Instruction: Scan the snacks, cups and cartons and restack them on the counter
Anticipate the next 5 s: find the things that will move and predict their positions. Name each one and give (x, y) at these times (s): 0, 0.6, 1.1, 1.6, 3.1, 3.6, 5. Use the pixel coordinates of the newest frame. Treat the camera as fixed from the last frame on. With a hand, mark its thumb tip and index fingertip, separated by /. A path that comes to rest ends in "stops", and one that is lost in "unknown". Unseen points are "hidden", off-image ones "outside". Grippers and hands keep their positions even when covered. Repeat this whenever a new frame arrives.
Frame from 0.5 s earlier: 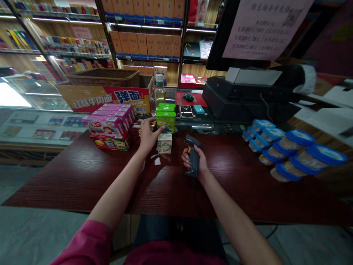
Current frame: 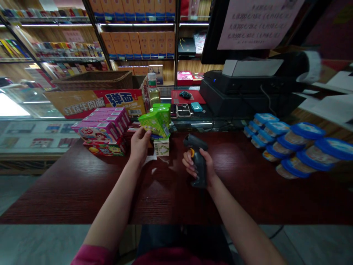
dark gray barcode scanner: (197, 159) (195, 162) (232, 162) (264, 167) (193, 148) (194, 147) (225, 155)
green snack box: (154, 124) (156, 130) (186, 144) (234, 135) (240, 124) stops
green snack box: (160, 111) (160, 111) (160, 111) (160, 111) (160, 111) (160, 117) (179, 131)
left hand: (152, 129)/(151, 126) (150, 133)/(152, 131) (183, 149)/(177, 144) (230, 140)/(225, 135) (155, 122)/(144, 112) (159, 122)/(154, 116) (178, 137)/(171, 129)
right hand: (199, 148)/(192, 159) (195, 152)/(189, 165) (231, 151)/(223, 159) (263, 156)/(252, 162) (193, 138)/(189, 147) (194, 138)/(189, 148) (225, 144)/(216, 153)

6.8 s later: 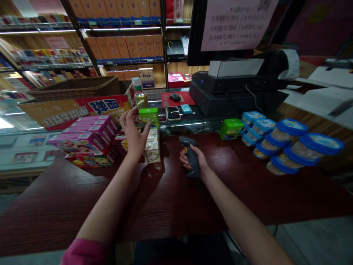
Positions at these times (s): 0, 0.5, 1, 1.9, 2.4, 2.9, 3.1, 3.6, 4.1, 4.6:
dark gray barcode scanner: (191, 155) (186, 151) (191, 150) (223, 160) (263, 172) (264, 171) (264, 169) (230, 169) (185, 162) (189, 164)
green snack box: (149, 117) (150, 118) (152, 123) (176, 126) (236, 143) (238, 133) stops
left hand: (151, 126)/(140, 112) (151, 123)/(144, 115) (150, 127)/(142, 119) (174, 133)/(164, 125) (231, 146)/(226, 141) (235, 136)/(227, 131) (236, 136)/(227, 130) (190, 156)/(192, 148) (151, 158)/(144, 146) (154, 161)/(150, 151)
right hand: (190, 145)/(186, 153) (185, 139)/(182, 150) (187, 139)/(181, 150) (219, 150)/(213, 158) (263, 159)/(251, 165) (264, 158)/(253, 164) (263, 158)/(253, 164) (227, 159)/(222, 168) (181, 149)/(181, 160) (185, 153)/(183, 164)

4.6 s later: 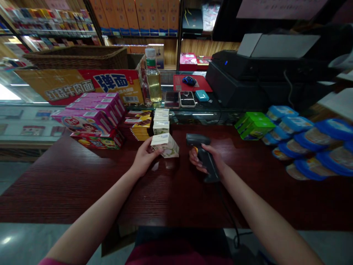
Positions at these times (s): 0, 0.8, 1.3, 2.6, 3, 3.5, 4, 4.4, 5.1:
dark gray barcode scanner: (205, 156) (205, 154) (212, 159) (245, 154) (261, 157) (260, 155) (257, 155) (242, 154) (206, 152)
small white drink carton: (165, 146) (170, 150) (178, 149) (198, 137) (208, 132) (234, 119) stops
small white drink carton: (161, 127) (161, 127) (161, 127) (161, 127) (161, 127) (161, 127) (161, 127) (161, 127) (166, 136)
left hand: (165, 148)/(160, 137) (169, 163)/(170, 144) (184, 152)/(180, 140) (198, 144)/(196, 131) (206, 142)/(202, 133) (229, 125)/(231, 118) (231, 125)/(229, 122) (199, 147)/(208, 135) (165, 141)/(166, 132)
right hand: (201, 144)/(197, 156) (201, 143)/(198, 154) (210, 148)/(205, 158) (245, 143)/(236, 150) (261, 145)/(251, 152) (259, 142)/(250, 151) (257, 142)/(247, 150) (241, 144)/(233, 153) (204, 141)/(200, 152)

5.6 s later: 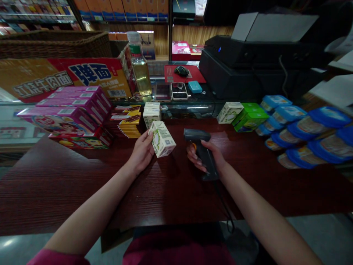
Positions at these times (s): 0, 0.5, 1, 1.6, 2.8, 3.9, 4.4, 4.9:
dark gray barcode scanner: (204, 153) (206, 149) (208, 147) (203, 149) (253, 146) (264, 144) (202, 145) (194, 144)
small white drink carton: (162, 139) (164, 143) (169, 150) (172, 125) (196, 130) (235, 117) stops
small white drink carton: (152, 116) (152, 116) (152, 116) (152, 116) (152, 116) (152, 116) (152, 116) (158, 122)
left hand: (155, 132)/(157, 129) (166, 146)/(163, 133) (168, 161)/(170, 142) (174, 125)/(166, 127) (197, 140)/(190, 131) (227, 125)/(219, 113) (166, 132)/(162, 118) (157, 131)/(162, 123)
right hand: (201, 140)/(195, 153) (205, 136)/(199, 147) (206, 135)/(201, 145) (196, 138)/(193, 149) (253, 133)/(246, 141) (266, 133)/(255, 140) (202, 133)/(196, 143) (193, 131)/(189, 141)

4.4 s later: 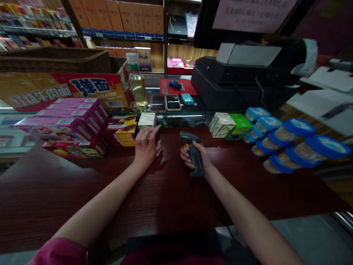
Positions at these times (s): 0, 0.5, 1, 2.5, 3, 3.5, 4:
dark gray barcode scanner: (194, 152) (186, 152) (194, 149) (211, 159) (249, 165) (278, 169) (275, 168)
small white drink carton: (146, 124) (153, 131) (169, 145) (173, 143) (206, 148) (250, 138) (253, 134)
left hand: (161, 141)/(157, 127) (152, 140)/(156, 132) (172, 157)/(168, 133) (170, 149)/(170, 141) (197, 156)/(193, 146) (236, 146)/(234, 138) (239, 141)/(232, 140)
right hand: (194, 141)/(189, 151) (185, 140)/(182, 149) (192, 137)/(189, 147) (208, 148)/(202, 156) (247, 153)/(239, 160) (284, 160)/(266, 163) (280, 158)/(265, 164)

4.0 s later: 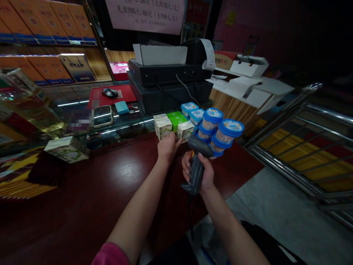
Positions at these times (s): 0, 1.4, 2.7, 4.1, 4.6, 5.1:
dark gray barcode scanner: (197, 163) (112, 168) (116, 181) (183, 153) (183, 150) (165, 161)
small white drink carton: (67, 149) (81, 148) (96, 151) (164, 141) (169, 135) (170, 135)
left hand: (181, 139)/(176, 139) (87, 160)/(61, 149) (94, 152)/(91, 152) (159, 150)/(157, 141) (165, 143)/(160, 136) (155, 152)/(149, 144)
right hand: (198, 153)/(190, 161) (106, 155)/(106, 168) (104, 173)/(109, 183) (185, 141)/(178, 148) (186, 141)/(178, 147) (162, 150)/(160, 160)

